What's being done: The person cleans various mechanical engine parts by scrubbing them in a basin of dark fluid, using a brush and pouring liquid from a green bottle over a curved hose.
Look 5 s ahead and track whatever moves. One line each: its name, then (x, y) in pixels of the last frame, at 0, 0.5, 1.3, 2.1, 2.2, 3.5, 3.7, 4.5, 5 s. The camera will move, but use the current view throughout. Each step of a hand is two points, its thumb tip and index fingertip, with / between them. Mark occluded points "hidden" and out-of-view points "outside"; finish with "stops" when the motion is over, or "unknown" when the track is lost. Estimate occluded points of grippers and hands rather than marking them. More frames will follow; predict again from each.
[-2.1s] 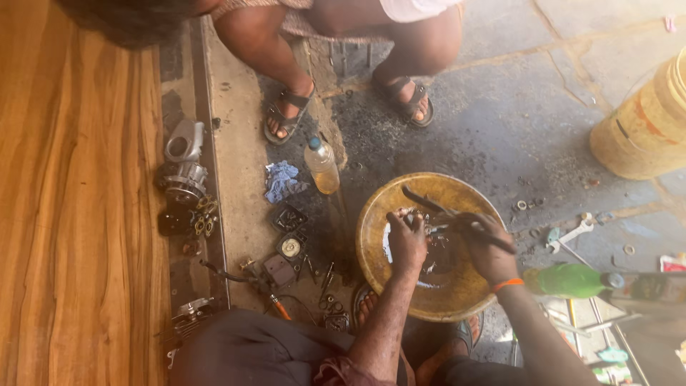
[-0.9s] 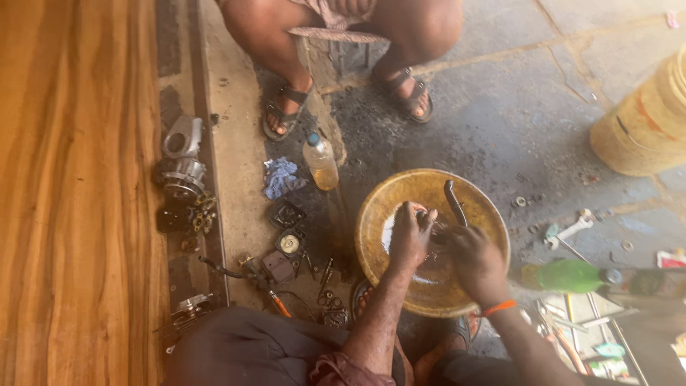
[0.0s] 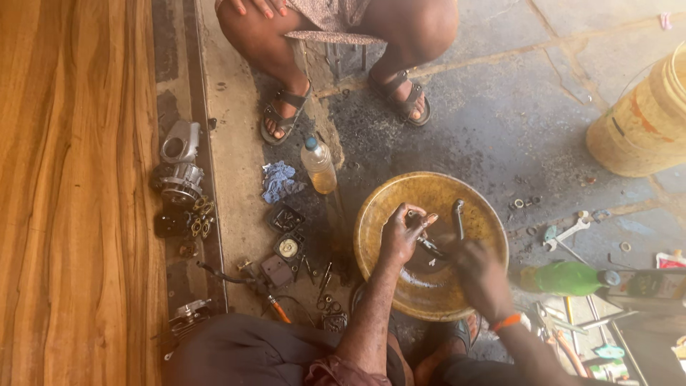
metal engine part with curved black and orange hoses: (435, 246) (438, 248) (415, 240) (417, 239) (415, 239) (413, 235) (410, 237) (403, 238) (404, 237)
dark-handled cleaning brush: (459, 253) (512, 254) (486, 249) (436, 244) (434, 244) (452, 240) (431, 239) (428, 243) (434, 240)
left hand: (433, 217)/(424, 215) (420, 210)/(422, 211) (394, 220)/(398, 222) (390, 222)/(399, 231) (390, 223)/(397, 230) (389, 229)/(400, 234) (384, 230)/(389, 231) (378, 222)/(390, 229) (377, 220)/(388, 228)
right hand: (460, 263)/(448, 253) (483, 241)/(467, 246) (454, 244)/(452, 233) (415, 247)/(403, 232) (419, 244)/(408, 233) (424, 249)/(415, 241) (418, 242)/(409, 231) (414, 245)/(408, 239) (419, 248)/(413, 239)

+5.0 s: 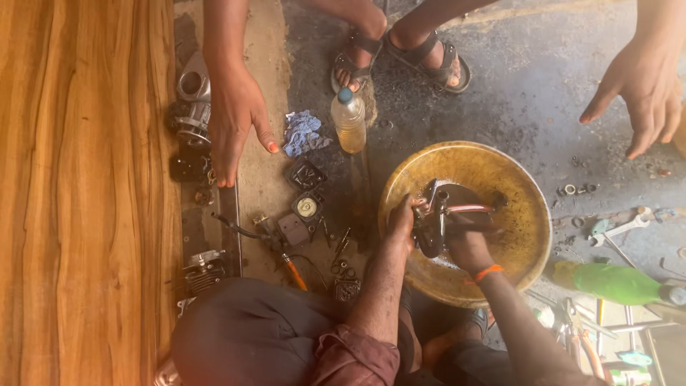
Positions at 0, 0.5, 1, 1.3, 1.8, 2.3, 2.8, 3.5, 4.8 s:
metal engine part with curved black and orange hoses: (437, 221) (434, 221) (448, 222) (466, 217) (469, 244) (459, 249) (446, 266) (458, 258) (464, 253)
dark-handled cleaning brush: (469, 227) (466, 229) (488, 236) (479, 253) (576, 243) (510, 248) (512, 241) (503, 240) (501, 241)
left hand: (410, 200)/(421, 210) (412, 204)/(421, 213) (418, 204)/(431, 217) (427, 190)/(444, 198) (460, 199)/(458, 205) (453, 207)/(446, 205) (452, 193)/(455, 217) (454, 189)/(463, 232) (443, 186)/(475, 223)
right hand: (451, 234)/(446, 224) (450, 239)/(443, 231) (465, 238)/(462, 231) (467, 257)/(458, 249) (525, 251)/(513, 237) (478, 240)/(468, 227) (484, 245)/(476, 235) (490, 247)/(478, 237) (499, 249)/(485, 239)

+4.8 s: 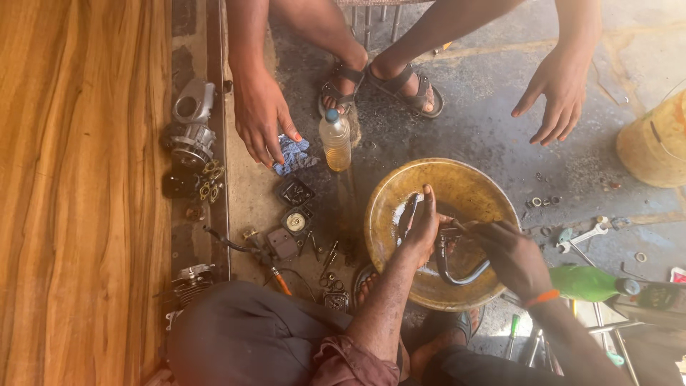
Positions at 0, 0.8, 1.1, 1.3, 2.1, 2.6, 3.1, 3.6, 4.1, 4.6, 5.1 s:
metal engine part with curved black and orange hoses: (445, 252) (442, 252) (444, 244) (445, 248) (425, 248) (407, 221) (419, 232) (415, 230) (422, 229) (421, 220) (422, 236)
dark-handled cleaning brush: (477, 235) (468, 238) (465, 237) (469, 236) (528, 234) (450, 253) (506, 239) (445, 231) (452, 222) (441, 220) (465, 228)
left hand: (424, 190)/(454, 224) (442, 217)/(442, 222) (443, 214)/(441, 218) (441, 217)/(441, 222) (418, 218)/(388, 216) (402, 220)/(386, 220) (406, 205)/(422, 224) (417, 208)/(430, 209) (427, 205)/(414, 196) (427, 202)/(432, 212) (416, 214)/(419, 231)
right hand: (475, 242)/(463, 234) (464, 252)/(453, 238) (458, 251)/(445, 235) (468, 244)/(456, 230) (504, 229)/(503, 222) (434, 251)/(437, 248) (464, 233)/(460, 226) (439, 239)/(429, 234) (446, 238)/(428, 234) (437, 234)/(436, 225) (452, 242)/(435, 234)

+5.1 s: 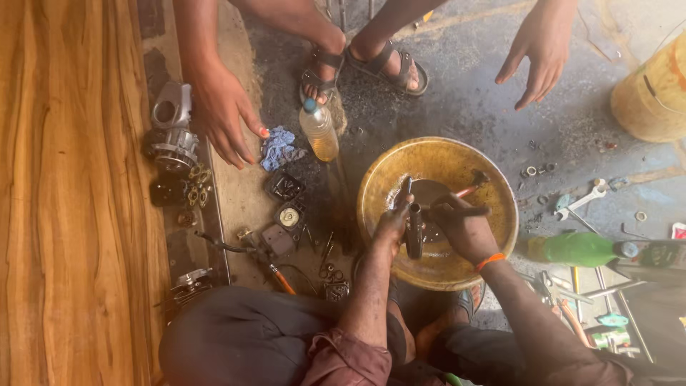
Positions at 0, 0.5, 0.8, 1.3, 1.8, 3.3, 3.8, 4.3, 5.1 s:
metal engine part with curved black and orange hoses: (416, 223) (405, 224) (407, 231) (410, 232) (412, 222) (414, 215) (416, 234) (424, 217) (432, 211)
dark-handled cleaning brush: (457, 212) (443, 214) (445, 213) (447, 208) (454, 213) (468, 221) (515, 191) (494, 204) (466, 197)
left hand: (408, 202)/(413, 218) (417, 225)/(408, 206) (420, 234)/(412, 204) (418, 226)/(410, 193) (423, 228)/(414, 208) (402, 176)/(414, 184) (418, 179)/(427, 189) (418, 173)/(433, 185) (439, 180)/(439, 202)
right hand: (445, 228)/(426, 221) (433, 218)/(428, 213) (432, 217)/(423, 217) (435, 217)/(430, 209) (449, 221)/(444, 210) (460, 215)/(467, 215) (473, 195)/(468, 186) (463, 206)/(456, 191) (459, 210)/(443, 200)

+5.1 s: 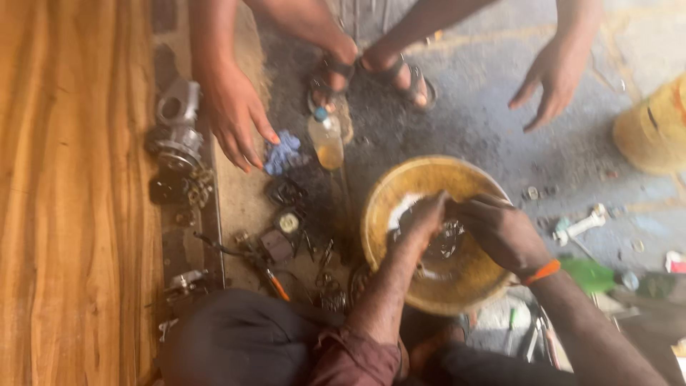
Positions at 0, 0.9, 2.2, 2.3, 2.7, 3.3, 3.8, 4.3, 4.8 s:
metal engine part with curved black and orange hoses: (437, 223) (445, 218) (450, 217) (456, 220) (451, 230) (437, 223) (419, 216) (425, 215) (423, 208)
dark-handled cleaning brush: (477, 212) (510, 228) (526, 224) (534, 219) (515, 231) (515, 219) (427, 248) (459, 231) (435, 222)
left hand: (446, 193)/(444, 214) (446, 205)/(444, 201) (435, 184)/(456, 197) (452, 186)/(469, 208) (445, 189)/(418, 188) (403, 207)/(412, 214) (386, 207)/(399, 219) (400, 208)/(408, 213) (403, 203)/(414, 209)
right hand: (470, 225)/(454, 214) (478, 217)/(470, 204) (491, 222)/(490, 215) (496, 211)/(483, 214) (464, 230)/(456, 227) (491, 210)/(486, 207) (428, 253)/(424, 246) (434, 228)/(428, 216) (434, 231)/(417, 221)

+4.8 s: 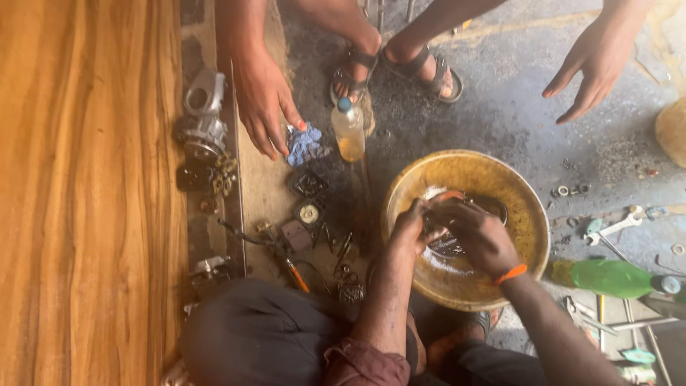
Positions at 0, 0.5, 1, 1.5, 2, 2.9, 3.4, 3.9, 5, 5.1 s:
metal engine part with curved black and orange hoses: (442, 204) (464, 202) (468, 200) (462, 205) (457, 206) (469, 205) (461, 205) (461, 204) (455, 208) (451, 207)
dark-handled cleaning brush: (452, 218) (497, 236) (479, 230) (479, 229) (490, 233) (458, 246) (509, 232) (498, 234) (471, 228) (469, 217)
left hand: (421, 198)/(432, 205) (431, 188)/(463, 197) (419, 189)/(460, 200) (428, 190)/(450, 196) (439, 201)/(449, 202) (437, 204)/(452, 203) (422, 193)/(436, 193) (417, 195)/(427, 197) (409, 205)/(417, 211) (416, 204)/(422, 211)
right hand: (451, 227)/(434, 215) (470, 228)/(468, 212) (474, 234)/(466, 221) (468, 229)/(465, 213) (472, 221)/(467, 212) (450, 247)/(441, 232) (481, 229)/(483, 223) (464, 250)/(467, 230) (461, 223)/(458, 221) (469, 217)/(466, 207)

